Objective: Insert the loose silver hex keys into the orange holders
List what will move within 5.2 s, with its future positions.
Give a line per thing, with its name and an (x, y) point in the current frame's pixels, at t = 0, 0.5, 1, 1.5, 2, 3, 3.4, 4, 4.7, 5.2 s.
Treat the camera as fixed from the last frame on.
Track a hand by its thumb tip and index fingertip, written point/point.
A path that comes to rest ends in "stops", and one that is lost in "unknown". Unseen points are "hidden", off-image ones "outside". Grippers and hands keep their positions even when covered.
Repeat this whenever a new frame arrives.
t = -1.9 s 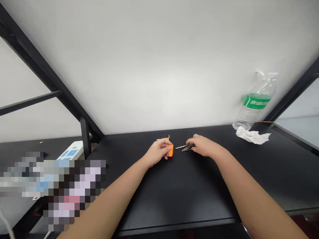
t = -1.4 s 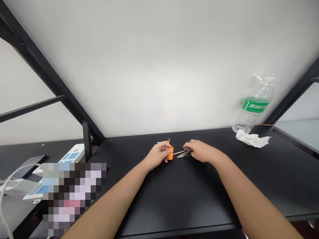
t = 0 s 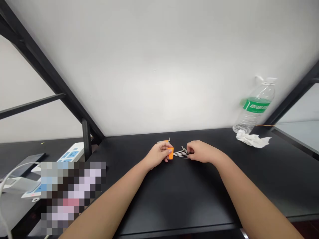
orange hex key holder: (170, 153) (171, 151) (172, 150) (169, 149) (170, 149) (168, 145) (167, 145) (173, 152) (171, 148) (169, 146)
long silver hex key: (178, 152) (178, 152) (178, 152) (178, 152) (178, 152) (178, 147) (176, 143) (173, 141) (171, 139) (171, 138)
medium silver hex key: (180, 153) (180, 153) (180, 153) (180, 153) (180, 153) hidden hidden hidden (180, 150) (176, 143)
left hand: (175, 149)/(172, 148) (174, 149)/(173, 148) (175, 148)/(173, 146) (173, 145)/(170, 145) (173, 146)/(171, 145) (170, 143)/(171, 140) (170, 143)/(170, 140) (177, 152)/(175, 146) (173, 146)/(171, 143) (171, 144)/(170, 141)
right hand: (191, 156)/(191, 154) (190, 153)/(184, 151) (179, 153)/(179, 158) (198, 154)/(200, 156) (191, 153)/(194, 155) (183, 148)/(184, 150) (182, 145)/(180, 147) (176, 151)/(167, 144) (185, 150)/(184, 153) (183, 146)/(182, 149)

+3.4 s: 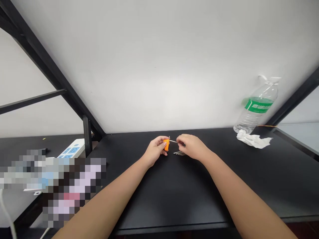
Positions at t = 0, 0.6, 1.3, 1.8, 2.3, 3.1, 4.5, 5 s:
orange hex key holder: (166, 145) (172, 151) (170, 147) (168, 146) (174, 152) (170, 148) (171, 147) (173, 149)
long silver hex key: (175, 142) (173, 141) (170, 139) (170, 137) (172, 142) (166, 140) (166, 140) hidden
medium silver hex key: hidden hidden (179, 150) (175, 143) (176, 145) (170, 142) hidden hidden
medium silver hex key: hidden hidden (179, 154) (179, 154) (179, 155) (177, 155) (173, 143) (174, 145)
left hand: (170, 142)/(170, 139) (176, 151)/(175, 146) (173, 145)/(171, 143) (171, 143)/(170, 140) (175, 151)/(173, 148) (172, 146)/(170, 144) (172, 145)/(169, 144) (175, 148)/(175, 145)
right hand: (182, 145)/(180, 147) (175, 151)/(167, 143) (184, 150)/(184, 153) (182, 146)/(181, 149) (177, 144)/(173, 138) (182, 153)/(181, 156) (176, 145)/(173, 142) (176, 146)/(171, 146)

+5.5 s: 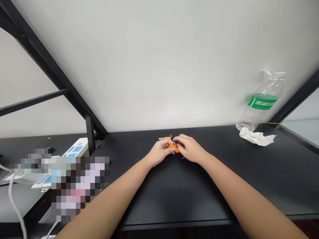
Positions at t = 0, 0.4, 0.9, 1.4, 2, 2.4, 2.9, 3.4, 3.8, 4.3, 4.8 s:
orange hex key holder: (173, 148) (172, 146) (171, 145) (171, 145) (173, 148) (174, 150) (172, 148) (172, 147) (172, 148) (170, 146) (169, 142)
thin silver hex key: hidden (185, 157) (188, 158) (183, 158) (178, 147) (176, 148) (174, 143) hidden hidden hidden hidden
thin silver hex key: hidden hidden hidden hidden (185, 158) (184, 157) (182, 157) (178, 147) (176, 148) (175, 145) (175, 140)
left hand: (177, 149)/(176, 148) (175, 145)/(173, 146) (174, 145)/(172, 145) (174, 144)/(172, 145) (176, 148)/(175, 148) (177, 150)/(176, 150) (176, 148)/(175, 148) (176, 147)/(175, 147) (176, 147)/(176, 148) (176, 153)/(172, 144) (174, 147)/(170, 138)
right hand: (179, 145)/(171, 143) (187, 148)/(182, 149) (189, 153)/(187, 157) (188, 158)/(187, 160) (183, 148)/(183, 152) (178, 150)/(178, 152) (187, 156)/(187, 160) (183, 149)/(183, 152) (178, 147)/(175, 149) (176, 145)/(174, 140) (177, 137)/(177, 135)

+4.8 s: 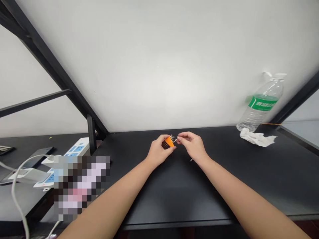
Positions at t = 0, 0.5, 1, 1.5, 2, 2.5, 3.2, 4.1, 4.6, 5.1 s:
small silver hex key: (191, 160) (191, 160) (194, 159) (187, 156) (187, 154) (177, 147) (178, 149) (175, 147) (176, 147) hidden
tiny silver hex key: hidden hidden hidden hidden (188, 158) hidden hidden hidden (187, 157) (178, 150)
left hand: (175, 147)/(171, 138) (169, 142)/(165, 134) (172, 145)/(168, 137) (173, 147)/(170, 138) (173, 149)/(172, 139) stops
right hand: (178, 137)/(178, 135) (185, 147)/(179, 146) (195, 154)/(193, 157) (195, 161)/(193, 161) (195, 156)/(194, 158) (184, 148)/(184, 152) (183, 147)/(183, 152) (177, 147)/(174, 149) (196, 160)/(195, 161) (185, 153)/(186, 154)

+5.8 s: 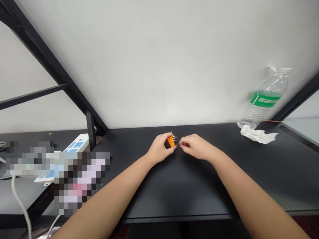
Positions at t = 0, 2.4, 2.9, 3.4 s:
orange hex key holder: (171, 141) (175, 148) stops
right hand: (184, 147)/(186, 151) (175, 143)/(174, 142) (178, 145)/(175, 139) (175, 143)/(173, 140)

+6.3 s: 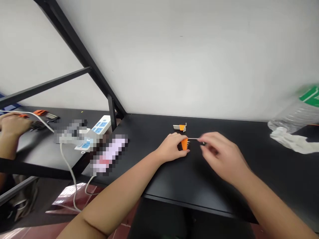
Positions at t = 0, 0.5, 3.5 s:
large silver hex key: (203, 143) (191, 142) (196, 138)
right hand: (198, 145)/(194, 140) (197, 146)/(194, 145) (203, 139)/(201, 138)

